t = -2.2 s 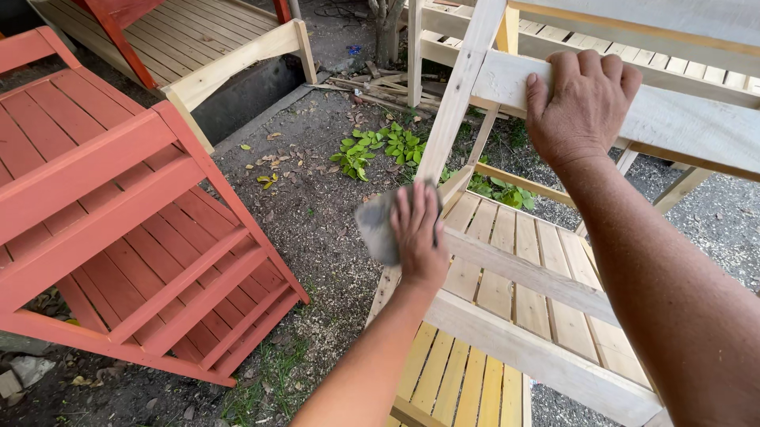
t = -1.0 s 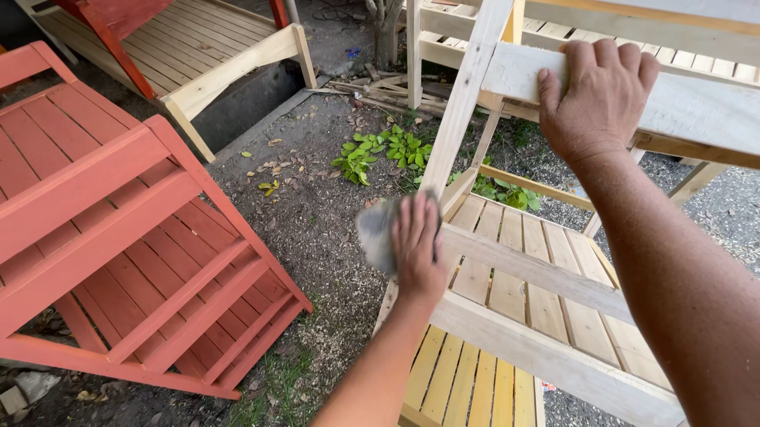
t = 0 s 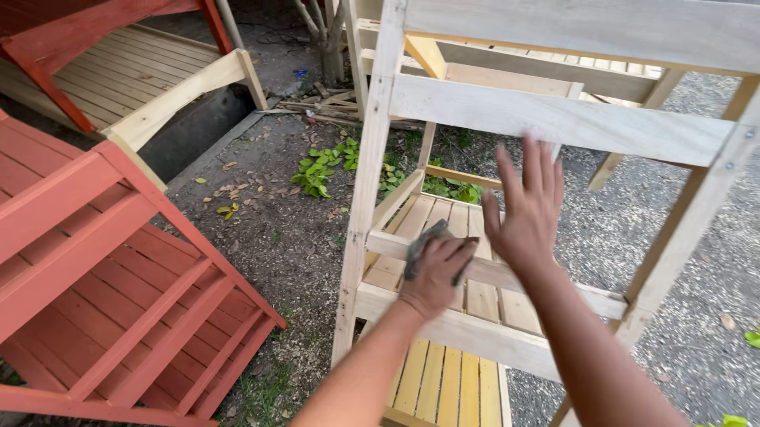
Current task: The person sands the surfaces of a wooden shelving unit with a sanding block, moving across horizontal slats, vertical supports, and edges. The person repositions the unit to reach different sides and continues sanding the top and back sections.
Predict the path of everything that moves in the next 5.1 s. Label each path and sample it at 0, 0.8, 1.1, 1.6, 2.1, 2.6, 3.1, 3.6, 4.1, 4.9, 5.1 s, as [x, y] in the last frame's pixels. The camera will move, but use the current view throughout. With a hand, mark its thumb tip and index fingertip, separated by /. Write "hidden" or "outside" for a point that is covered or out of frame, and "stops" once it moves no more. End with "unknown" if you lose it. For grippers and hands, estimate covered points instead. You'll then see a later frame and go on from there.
gray sandpaper sheet: [432, 251] [432, 257] [408, 250] [385, 243] [385, 242] [408, 243] [407, 244] [503, 268] [498, 270] [477, 270] [454, 263]
left hand: [453, 265]/[463, 241] [454, 267]/[463, 250] [434, 256]/[448, 229] [423, 250]/[421, 218] [418, 244]/[421, 217] [438, 249]/[451, 229] [444, 256]/[458, 239] [517, 288]/[545, 273] [502, 294]/[535, 269] [491, 295]/[533, 292] [477, 287]/[512, 274]
right hand: [490, 192]/[504, 160] [531, 261]/[531, 286] [531, 260]/[532, 282] [535, 253]/[537, 278] [532, 254]/[535, 280] [528, 250]/[530, 273] [576, 252]/[556, 248] [637, 252]/[594, 227] [608, 249]/[568, 240] [611, 263]/[610, 257] [611, 261]/[606, 265]

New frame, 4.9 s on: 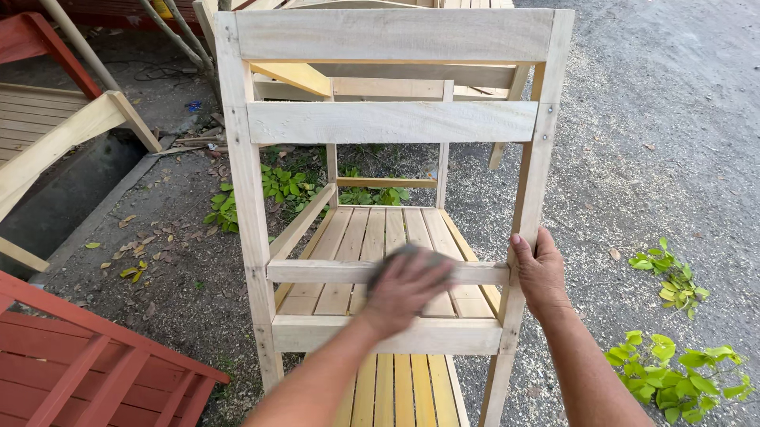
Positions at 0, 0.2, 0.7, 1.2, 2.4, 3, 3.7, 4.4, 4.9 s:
gray sandpaper sheet: [405, 272] [383, 270] [365, 270] [418, 271] [330, 222] [376, 132] [256, 154] [308, 157] [275, 169]
left hand: [424, 291]/[459, 278] [409, 287]/[436, 266] [388, 279]/[406, 256] [449, 271]/[448, 259] [360, 209]/[368, 191] [423, 134]/[425, 96] [317, 141]/[303, 104] [357, 147]/[341, 112] [326, 157]/[310, 125]
right hand: [515, 235]/[515, 229] [515, 232]/[513, 237] [515, 233]/[519, 233] [517, 229]/[523, 233] [520, 188]/[537, 195] [522, 192]/[542, 200] [546, 123]/[544, 154] [545, 121]/[537, 160] [546, 120]/[537, 156]

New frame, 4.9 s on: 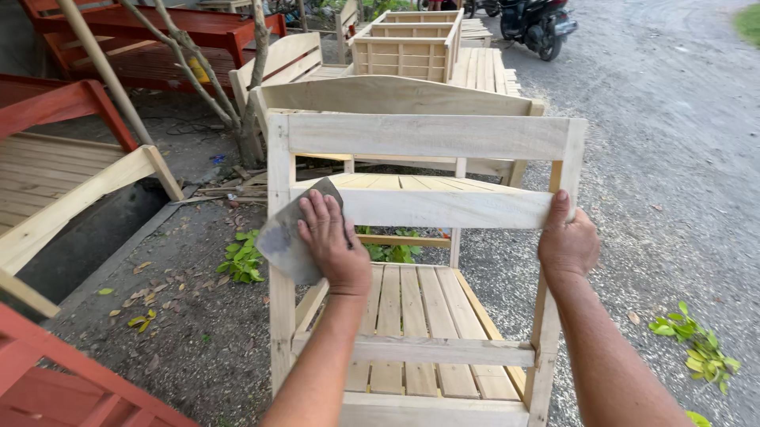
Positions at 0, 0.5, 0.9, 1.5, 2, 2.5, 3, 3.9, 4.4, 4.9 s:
gray sandpaper sheet: [299, 232] [280, 221] [404, 213] [391, 214] [445, 215] [430, 208] [405, 207] [377, 220] [364, 232] [377, 227]
left hand: [348, 221]/[335, 192] [336, 212]/[331, 181] [429, 224]/[449, 199] [441, 230]/[450, 201] [473, 227]/[494, 199] [457, 219]/[485, 189] [442, 206]/[444, 173] [402, 228]/[416, 195] [395, 237]/[400, 208] [406, 227]/[415, 198]
right hand: [560, 192]/[552, 223] [548, 192]/[542, 222] [542, 194]/[533, 225] [541, 194]/[525, 221] [548, 194]/[528, 223] [552, 197]/[531, 220] [555, 196]/[534, 218] [562, 193]/[543, 217] [565, 191]/[546, 214] [568, 194]/[548, 218]

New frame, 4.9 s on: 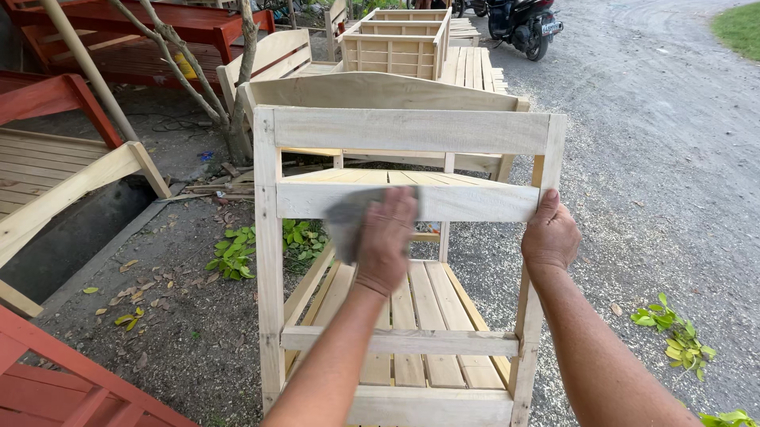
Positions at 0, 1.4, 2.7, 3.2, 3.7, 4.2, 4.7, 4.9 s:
gray sandpaper sheet: [367, 222] [330, 215] [326, 213] [297, 207] [363, 207] [458, 217] [324, 197] [268, 203]
left hand: [395, 222]/[404, 193] [363, 219]/[377, 198] [376, 204]/[369, 172] [348, 190]/[338, 165] [396, 190]/[400, 176] [482, 231]/[504, 199] [360, 198]/[374, 173] [309, 204]/[306, 174]
right hand: [553, 190]/[534, 213] [485, 172]/[489, 188] [488, 171]/[489, 187] [490, 168]/[489, 188] [492, 164]/[492, 194] [538, 122]/[493, 162] [484, 159]/[489, 179] [436, 190]/[453, 183]

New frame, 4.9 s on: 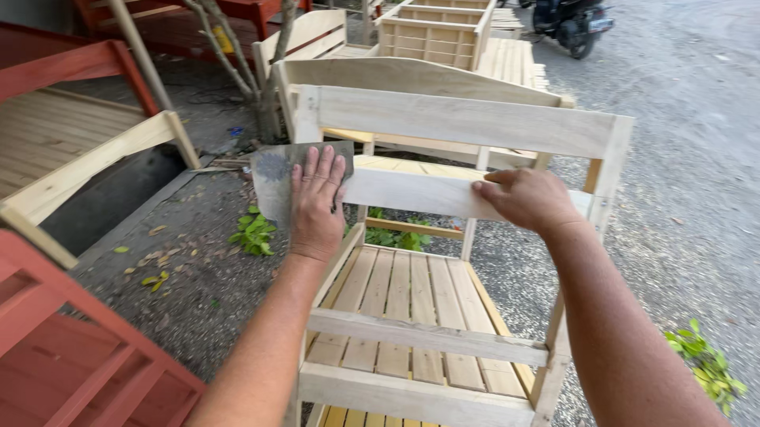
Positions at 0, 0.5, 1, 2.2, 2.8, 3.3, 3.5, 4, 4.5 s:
gray sandpaper sheet: [299, 183] [286, 288] [289, 320] [299, 319] [291, 324] [297, 309] [297, 330] [305, 346] [310, 357]
left hand: [339, 188]/[339, 157] [314, 289]/[307, 261] [315, 320]/[309, 292] [329, 317]/[328, 302] [324, 317]/[328, 301] [323, 325]/[319, 313] [322, 332]/[313, 307] [344, 357]/[331, 322] [342, 365]/[340, 329]
right hand: [469, 186]/[486, 181] [392, 208]/[410, 159] [395, 202]/[415, 155] [363, 305]/[386, 316] [361, 307]/[384, 321] [367, 302]/[392, 321] [368, 304]/[394, 324] [373, 291]/[399, 310] [378, 286]/[406, 307]

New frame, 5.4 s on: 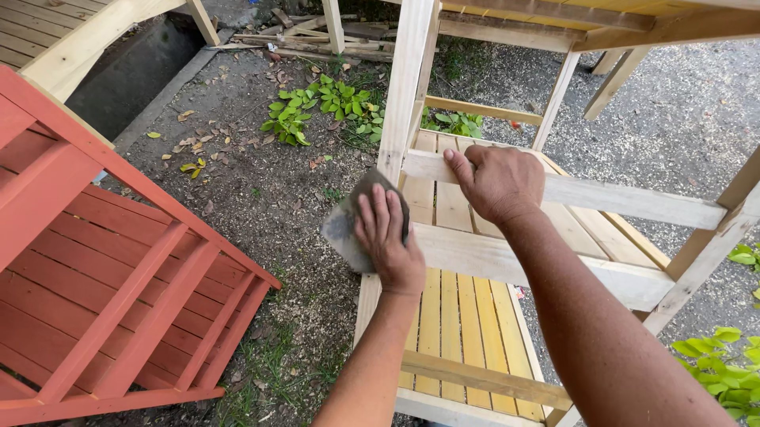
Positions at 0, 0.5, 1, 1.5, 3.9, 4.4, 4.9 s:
gray sandpaper sheet: [366, 221] [372, 206] [366, 235] [342, 299] [380, 183] [422, 185] [441, 160]
left hand: [404, 231]/[388, 202] [413, 221]/[397, 189] [407, 244]/[394, 213] [378, 297]/[365, 271] [437, 173]/[439, 146] [471, 188]/[472, 160] [480, 175]/[479, 141]
right hand: [446, 153]/[474, 183] [446, 151]/[473, 175] [442, 147]/[472, 172] [436, 137]/[462, 151] unknown

